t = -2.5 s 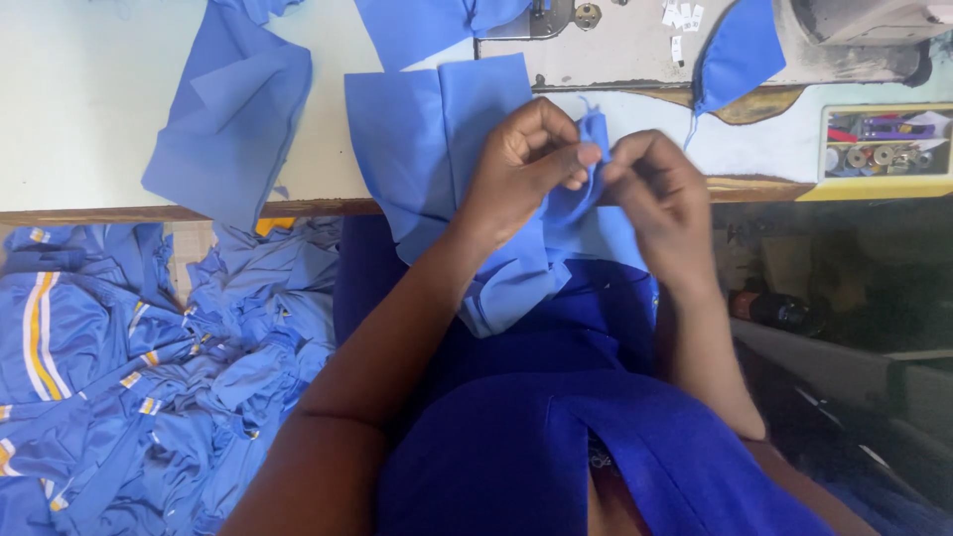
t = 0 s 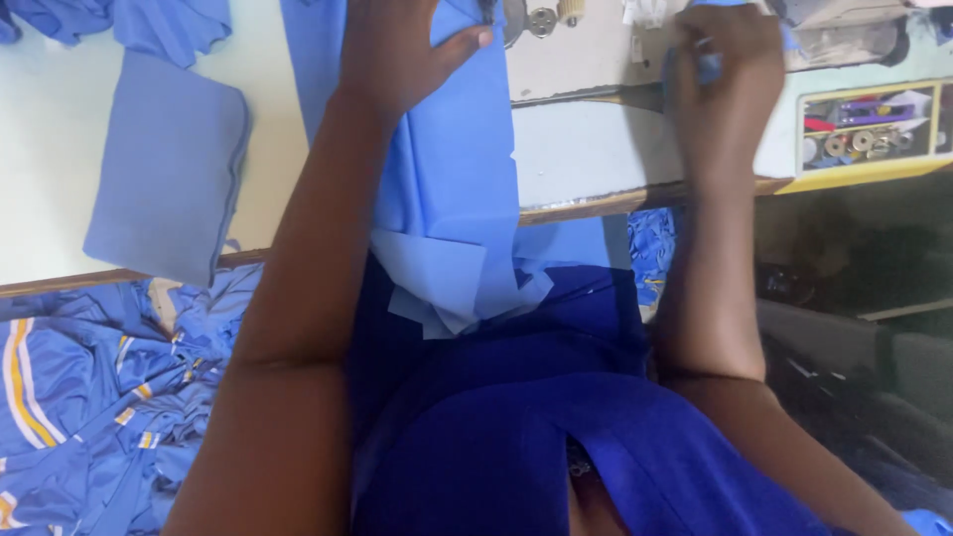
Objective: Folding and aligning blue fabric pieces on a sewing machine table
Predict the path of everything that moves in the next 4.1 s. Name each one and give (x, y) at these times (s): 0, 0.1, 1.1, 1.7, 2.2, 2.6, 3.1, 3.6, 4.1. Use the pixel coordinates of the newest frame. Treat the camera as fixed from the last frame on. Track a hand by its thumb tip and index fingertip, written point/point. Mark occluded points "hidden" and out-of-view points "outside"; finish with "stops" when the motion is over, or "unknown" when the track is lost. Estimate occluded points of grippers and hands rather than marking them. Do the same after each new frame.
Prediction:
large blue fabric panel: hidden (447, 140) (371, 161) (369, 165) (367, 165) (459, 153) (397, 54) (422, 111) (412, 158)
small blue fabric piece: (718, 30) (718, 30) (718, 30) (718, 30) (718, 30) (718, 30) (718, 30) (694, 82) (492, 228)
right hand: (691, 40)/(678, 32) (659, 53)/(648, 42) (543, 167)/(533, 173) (543, 204)/(507, 161) (557, 179)/(503, 146) (535, 90)/(497, 54) (707, 99)/(692, 74) (701, 109)/(683, 107) (524, 213)/(522, 199)

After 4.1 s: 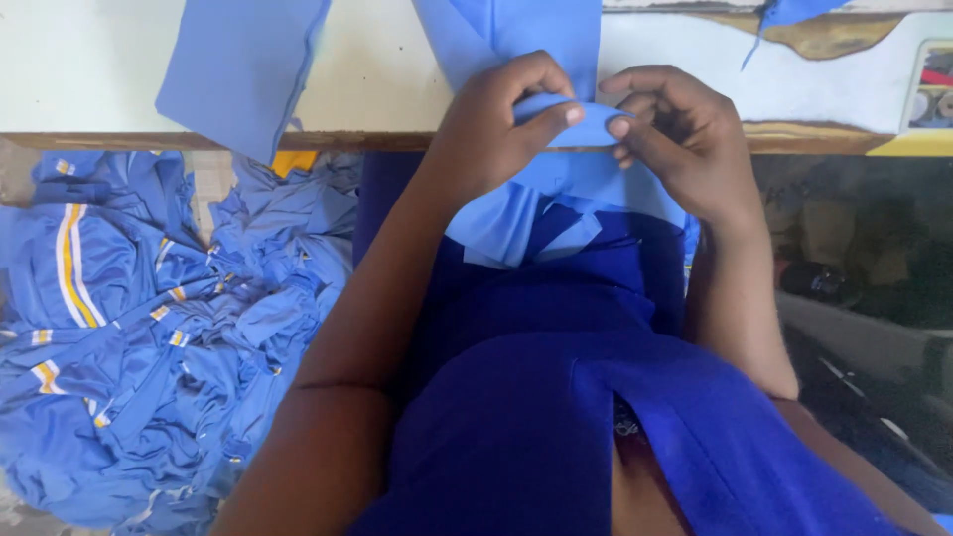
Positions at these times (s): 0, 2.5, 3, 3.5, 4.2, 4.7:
large blue fabric panel: (243, 67) (243, 67) (243, 92) (480, 155) (567, 120) (568, 128)
right hand: (613, 118)/(613, 103) outside (672, 80)/(664, 35) (634, 185)/(749, 69) (555, 315)/(529, 279) outside

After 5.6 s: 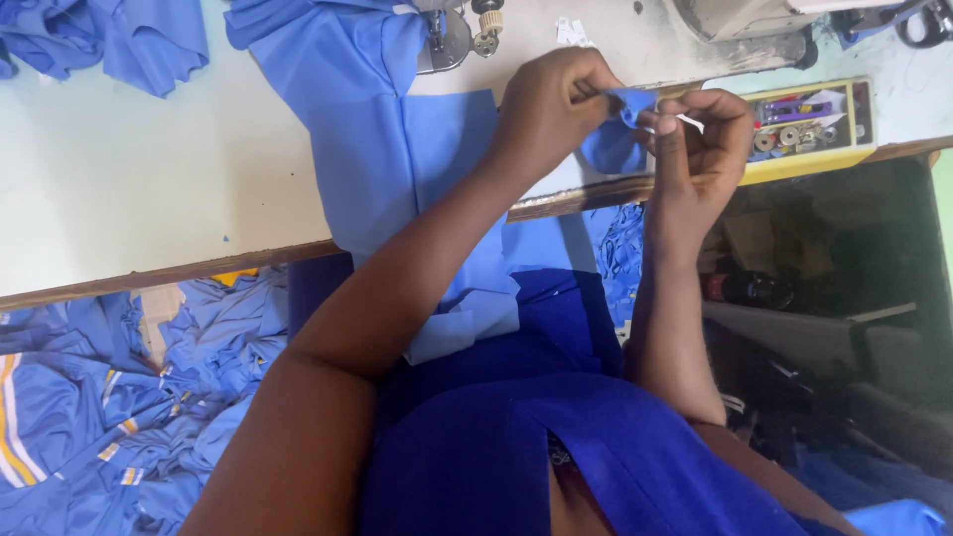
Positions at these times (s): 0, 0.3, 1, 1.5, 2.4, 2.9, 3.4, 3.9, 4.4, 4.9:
large blue fabric panel: (424, 186) (424, 186) (424, 186) (424, 234) (416, 191) (415, 180) (390, 165) (359, 145) (339, 178) (334, 182)
small blue fabric piece: (618, 127) (619, 110) (515, 120) (449, 117) hidden hidden hidden hidden hidden hidden
small blue fabric piece: hidden hidden (620, 78) (667, 82) stops
small white label: hidden hidden hidden hidden hidden hidden hidden (506, 137) (455, 172) (446, 173)
left hand: (614, 100)/(615, 102) (625, 90)/(603, 120) (481, 114)/(498, 94) (405, 119)/(413, 98) (446, 98)/(427, 48) (448, 96)/(421, 39) unknown
right hand: (667, 113)/(691, 105) (606, 132)/(650, 118) (642, 66)/(657, 67) (484, 167)/(475, 145) unknown

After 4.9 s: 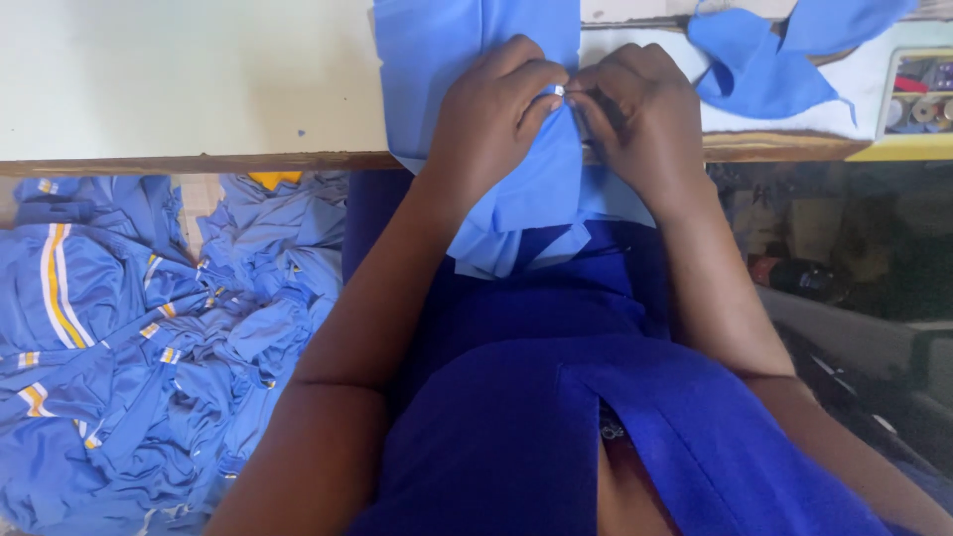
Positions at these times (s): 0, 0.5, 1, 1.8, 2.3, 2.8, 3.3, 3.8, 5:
large blue fabric panel: (432, 82) (432, 80) (439, 79) (510, 143) (525, 71) (536, 34) outside outside outside
small blue fabric piece: (841, 21) (841, 21) (841, 21) (841, 21) (841, 21) (841, 21) outside (558, 108) hidden
small white label: (558, 91) (574, 111) (574, 87) (573, 48) hidden hidden hidden hidden hidden
left hand: (555, 97)/(557, 85) (565, 135)/(569, 108) (544, 125)/(555, 132) (557, 43)/(556, 40) unknown
right hand: (570, 92)/(572, 91) (607, 115)/(598, 107) (609, 121)/(598, 110) (565, 169)/(559, 132) (549, 136)/(548, 88) (709, 135)/(703, 107) outside (591, 88)/(589, 84) outside

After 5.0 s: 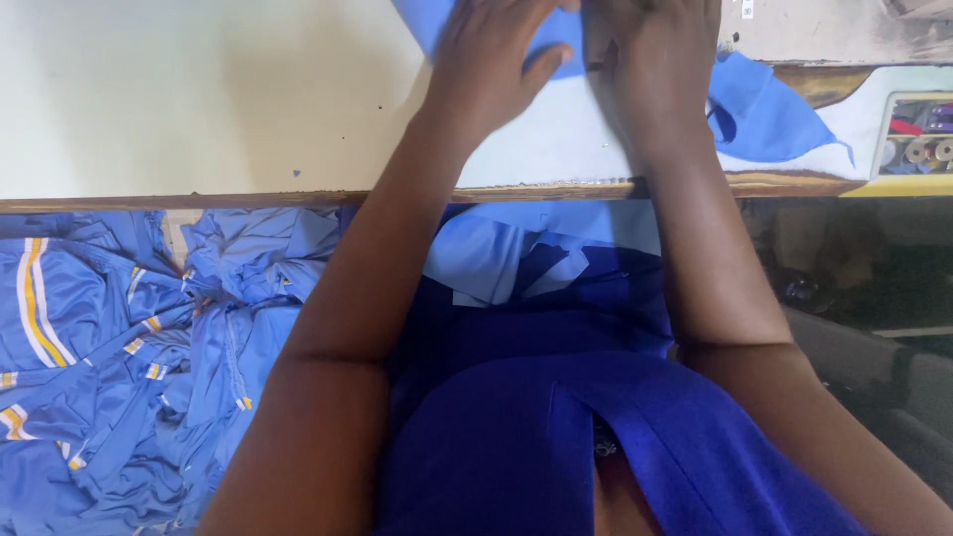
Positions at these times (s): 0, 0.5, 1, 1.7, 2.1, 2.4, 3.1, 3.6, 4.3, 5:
large blue fabric panel: (529, 238) (529, 238) (529, 238) (569, 255) (467, 240) (536, 244) (542, 208) (515, 187) (535, 188) (515, 157)
small blue fabric piece: (740, 89) (740, 89) (740, 89) (740, 89) (740, 89) (740, 89) (635, 56) (574, 63) hidden hidden

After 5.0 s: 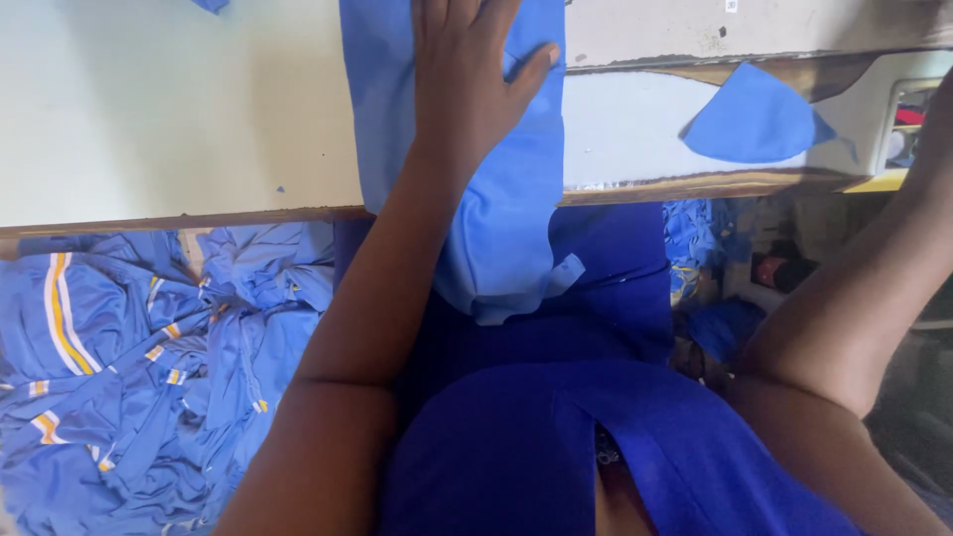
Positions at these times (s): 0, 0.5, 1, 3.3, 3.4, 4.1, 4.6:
large blue fabric panel: (499, 171) hidden hidden hidden (452, 83) (462, 119) (451, 116)
small blue fabric piece: (752, 119) (752, 119) (752, 119) (752, 119) (752, 119) (726, 156) (550, 198)

